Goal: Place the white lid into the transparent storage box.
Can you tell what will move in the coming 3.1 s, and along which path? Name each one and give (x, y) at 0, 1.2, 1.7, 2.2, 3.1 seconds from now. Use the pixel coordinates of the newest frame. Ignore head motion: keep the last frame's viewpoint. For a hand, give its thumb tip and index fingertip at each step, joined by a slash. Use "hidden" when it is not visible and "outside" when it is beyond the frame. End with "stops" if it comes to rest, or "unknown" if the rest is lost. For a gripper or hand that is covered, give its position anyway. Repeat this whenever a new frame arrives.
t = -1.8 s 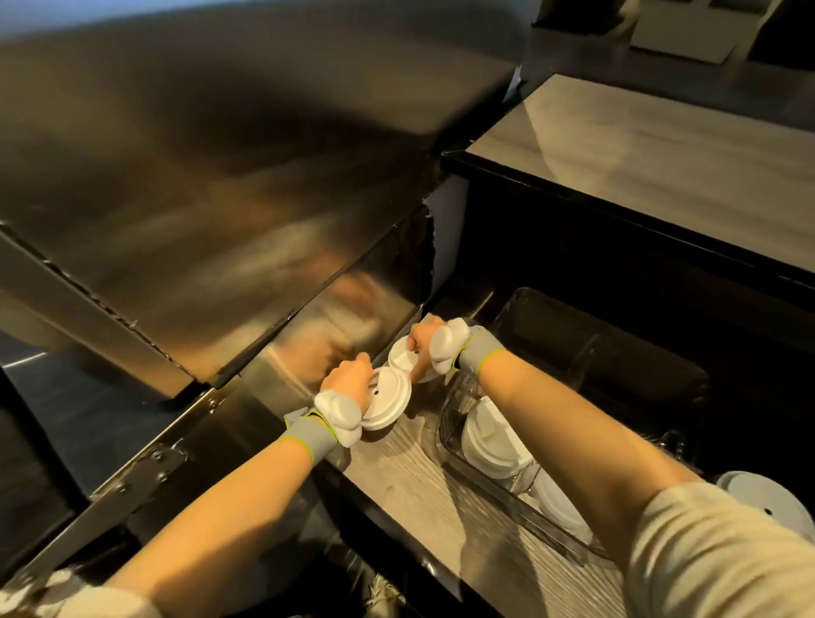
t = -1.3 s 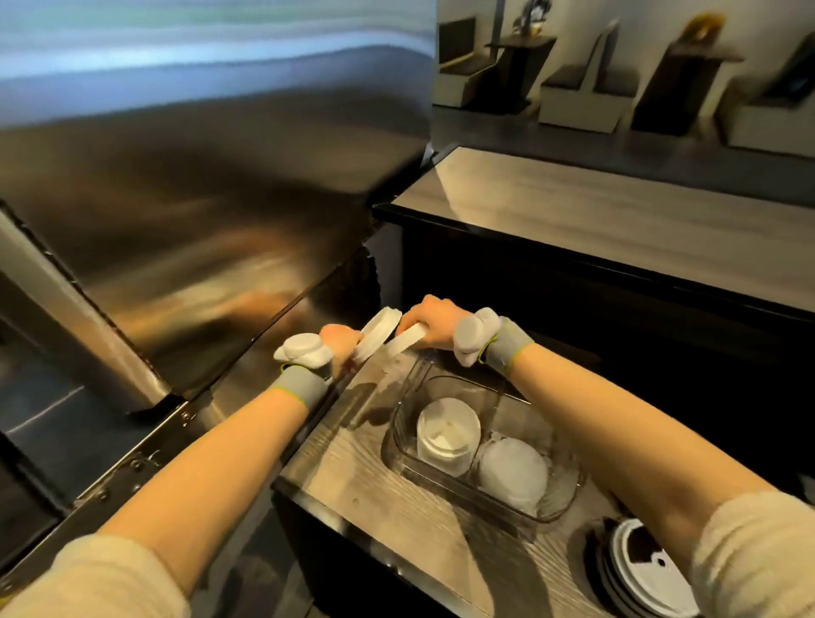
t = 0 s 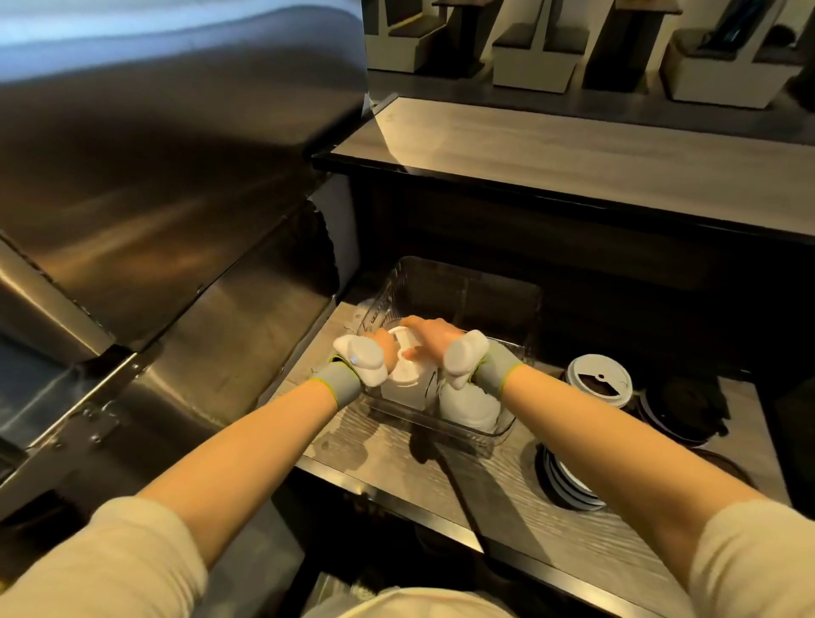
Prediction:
white cup lid: (404, 347) (408, 367) stops
translucent cup lid: hidden (358, 318) (352, 320) (345, 304) (469, 350)
left hand: (379, 346)/(377, 343) (339, 341)/(334, 346) (355, 345)/(341, 335) (334, 304)/(335, 317) (459, 332)/(459, 341)
right hand: (406, 354)/(403, 328) (363, 307)/(356, 288) unknown

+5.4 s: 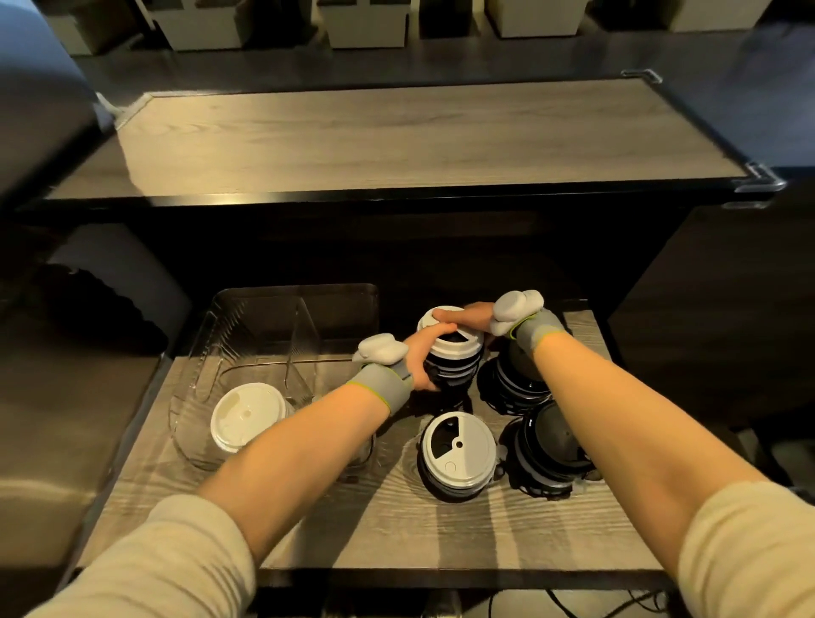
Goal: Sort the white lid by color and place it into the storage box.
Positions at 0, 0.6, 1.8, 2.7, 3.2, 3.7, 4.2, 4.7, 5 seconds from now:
stack of mixed lids: (451, 350) (357, 315) (172, 327) (181, 320) (170, 307) (165, 305) (187, 308) (213, 315) (226, 323)
white lid with sip opening: (450, 327) (354, 293) (245, 406) stops
black cup lid: hidden hidden (163, 305) (188, 291) (242, 286) (247, 339) hidden hidden hidden
white cup lid: hidden hidden hidden (154, 307) (160, 296) (156, 296) (196, 322) (329, 329) (329, 343)
translucent cup lid: hidden hidden hidden hidden hidden hidden (187, 293) (214, 301) (227, 310)
left hand: (468, 362)/(447, 327) (354, 296)/(347, 288) (140, 308)/(149, 302) (145, 293)/(184, 293) (117, 308)/(131, 283) (106, 304)/(126, 283) (152, 301)/(171, 279) (164, 313)/(180, 287) (179, 317)/(193, 292)
right hand: (432, 315)/(447, 331) (351, 302)/(348, 262) (246, 416)/(241, 372) (162, 288)/(197, 256) (230, 276)/(226, 267) (244, 352)/(250, 323) (177, 329)/(187, 269) (296, 314)/(335, 289) (307, 325)/(338, 319)

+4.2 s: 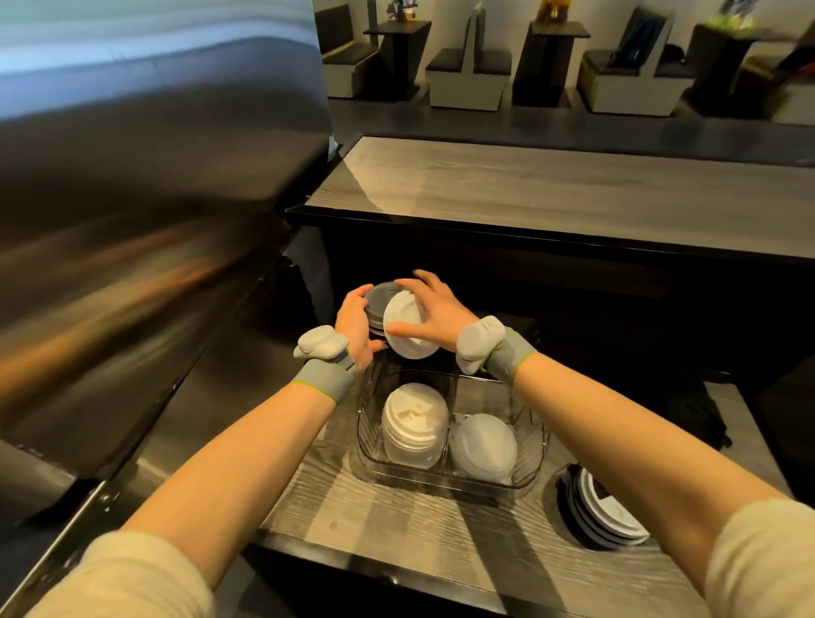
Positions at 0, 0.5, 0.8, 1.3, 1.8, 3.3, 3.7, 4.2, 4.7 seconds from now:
stack of mixed lids: (385, 312) (405, 322) (412, 331) (429, 334) (432, 336) (388, 324) (357, 317) (394, 329) (438, 329)
white cup lid: (410, 325) (498, 354) (484, 367) (483, 388) stops
translucent cup lid: (383, 299) (404, 310) (410, 321) (428, 320) (457, 300) (487, 438) stops
black cup lid: hidden hidden hidden hidden (431, 325) (418, 303) (414, 342) hidden hidden
white cup lid: hidden hidden hidden hidden hidden (389, 315) (358, 309) (397, 320) (457, 309)
left hand: (364, 301)/(374, 286) (374, 313)/(381, 293) (381, 318)/(388, 300) (403, 313)/(411, 301) (409, 321)/(404, 307) (365, 310)/(368, 293) (329, 311)/(340, 288) (369, 305)/(380, 294) (418, 315)/(416, 298)
right hand: (389, 328)/(396, 279) (470, 335)/(497, 319) (467, 347)/(487, 347) (423, 334)/(428, 293) (468, 295)/(459, 293) (408, 282)/(406, 290) (406, 352)/(422, 322) (385, 324)/(399, 290) (461, 298)/(451, 299)

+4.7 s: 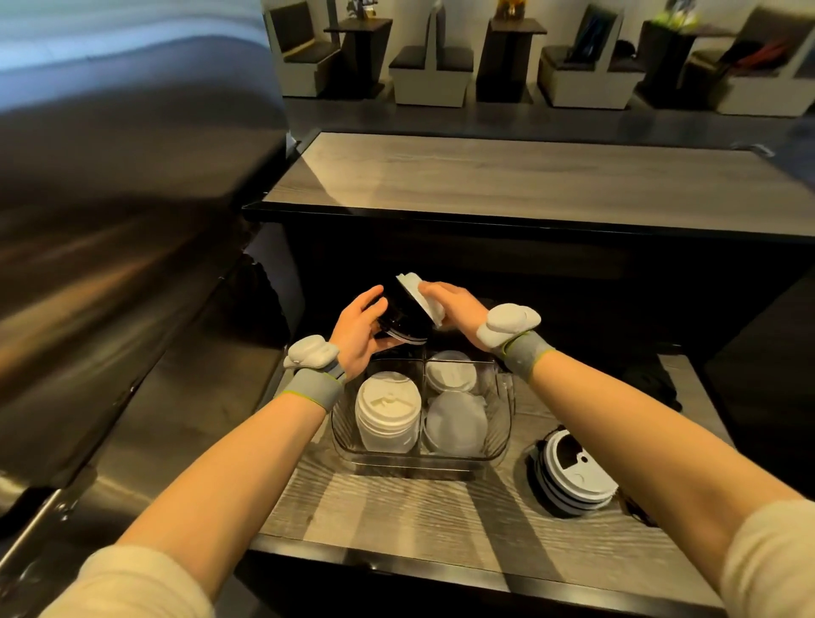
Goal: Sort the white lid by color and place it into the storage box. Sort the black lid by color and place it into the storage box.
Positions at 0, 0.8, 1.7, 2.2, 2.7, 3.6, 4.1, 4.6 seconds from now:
white cup lid: (422, 298) (451, 374) stops
black cup lid: (402, 311) (401, 312) (386, 339) hidden hidden hidden hidden hidden
translucent cup lid: hidden hidden (327, 308) (386, 317) (452, 411) (458, 419) stops
stack of mixed lids: (574, 473) (574, 473) (574, 473) (574, 473) (574, 473) (575, 472) (557, 464) (550, 411)
white lid with sip opening: (581, 465) (581, 465) (581, 465) (581, 465) (581, 465) (584, 463) (562, 449) (556, 396)
left hand: (383, 305)/(380, 289) (375, 298)/(378, 289) (312, 300)/(301, 288) (369, 305)/(370, 295) (400, 308)/(400, 304) (584, 429)/(577, 448) (578, 426)/(558, 440) (572, 384)/(554, 400)
right hand: (423, 287)/(415, 289) (395, 316)/(399, 292) (374, 354)/(386, 326) (379, 332)/(391, 287) (456, 431)/(441, 379) (568, 421)/(568, 405) (568, 425)/(570, 428) (550, 362)/(561, 400)

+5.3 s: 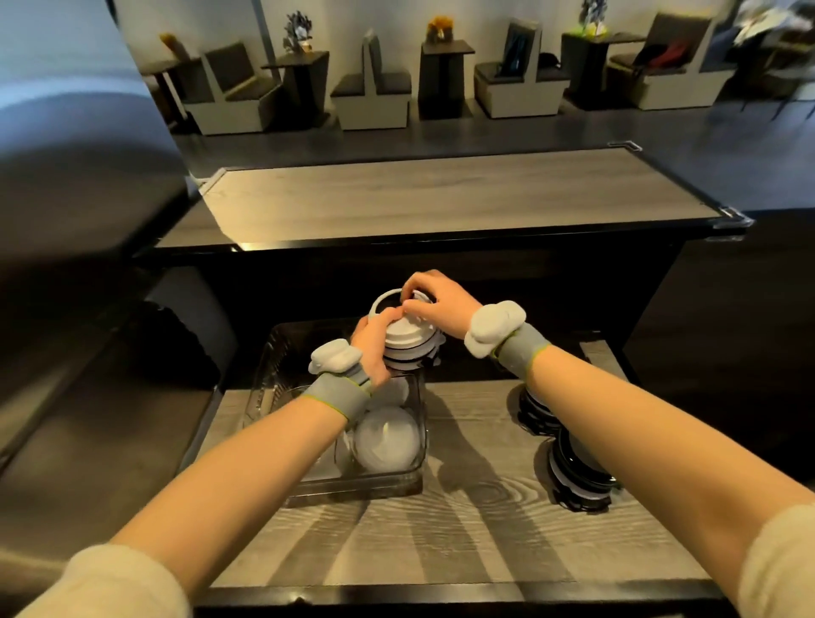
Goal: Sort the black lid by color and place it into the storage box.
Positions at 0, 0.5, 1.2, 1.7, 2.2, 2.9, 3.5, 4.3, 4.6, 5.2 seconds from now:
stack of mixed lids: (407, 331) (315, 328) (235, 345) (242, 352) (264, 342) (241, 339) (273, 341) (300, 343) (320, 344) (319, 343)
white lid with sip opening: (402, 316) (309, 305) (298, 387) (303, 425) stops
black cup lid: hidden hidden (221, 335) (228, 341) (253, 330) (302, 351) hidden hidden hidden hidden
translucent cup lid: hidden hidden hidden hidden hidden (234, 333) (268, 335) (363, 361) (383, 432) (381, 435)
white cup lid: hidden hidden hidden hidden hidden hidden hidden (286, 338) (307, 339) (300, 336)
left hand: (406, 307)/(399, 316) (252, 308)/(308, 313) (208, 335)/(223, 336) (215, 340)/(226, 342) (233, 320)/(255, 322) (212, 332)/(212, 328) (250, 325)/(258, 324) (285, 335)/(279, 330) (305, 333)/(299, 328) (303, 329)/(303, 322)
right hand: (401, 308)/(401, 299) (294, 322)/(306, 294) (295, 411)/(297, 379) (305, 451)/(304, 410) (231, 358)/(243, 302) (287, 370)/(303, 340) (252, 359)/(262, 302) (358, 381)/(372, 356) (392, 455)/(396, 412) (291, 356)/(314, 298)

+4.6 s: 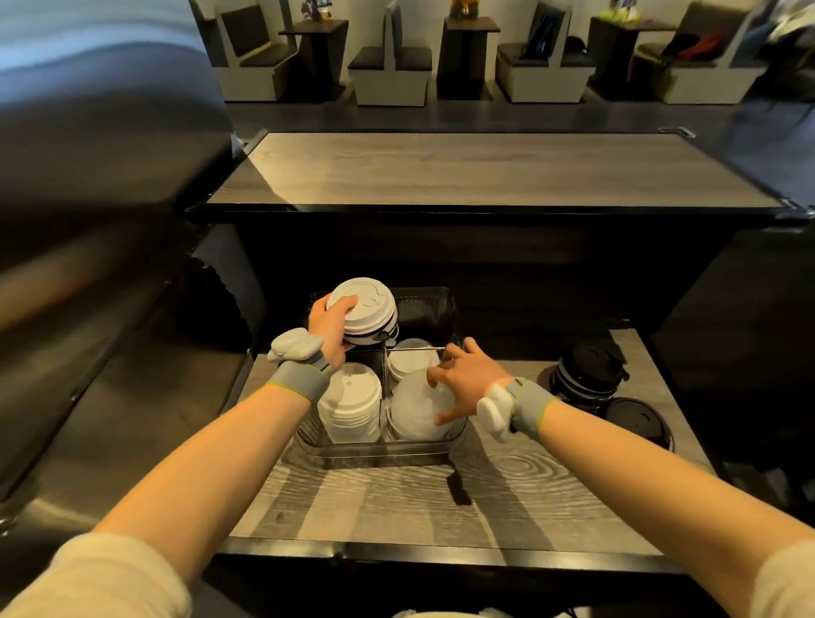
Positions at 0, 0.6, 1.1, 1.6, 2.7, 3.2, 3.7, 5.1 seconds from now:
stack of mixed lids: (363, 312) (363, 311) (352, 315) (331, 308) (323, 304) (288, 300) (311, 308) (385, 317)
white cup lid: (360, 305) (360, 300) (358, 271) (404, 338) (407, 363) stops
black cup lid: hidden hidden (348, 305) (328, 299) (336, 284) (344, 323) hidden hidden
translucent cup lid: hidden hidden hidden hidden hidden (284, 295) (306, 301) (428, 405)
left hand: (354, 299)/(344, 295) (355, 295)/(350, 288) (339, 299)/(331, 286) (322, 297)/(313, 286) (301, 279)/(320, 282) (267, 292)/(264, 284) (295, 290)/(299, 288) (370, 302)/(372, 295)
right hand: (435, 424)/(436, 383) (346, 319)/(366, 265) (359, 266)/(377, 255) (400, 339)/(416, 314) (326, 294)/(347, 261) (337, 346)/(355, 302) (296, 318)/(306, 269) (374, 326)/(383, 284)

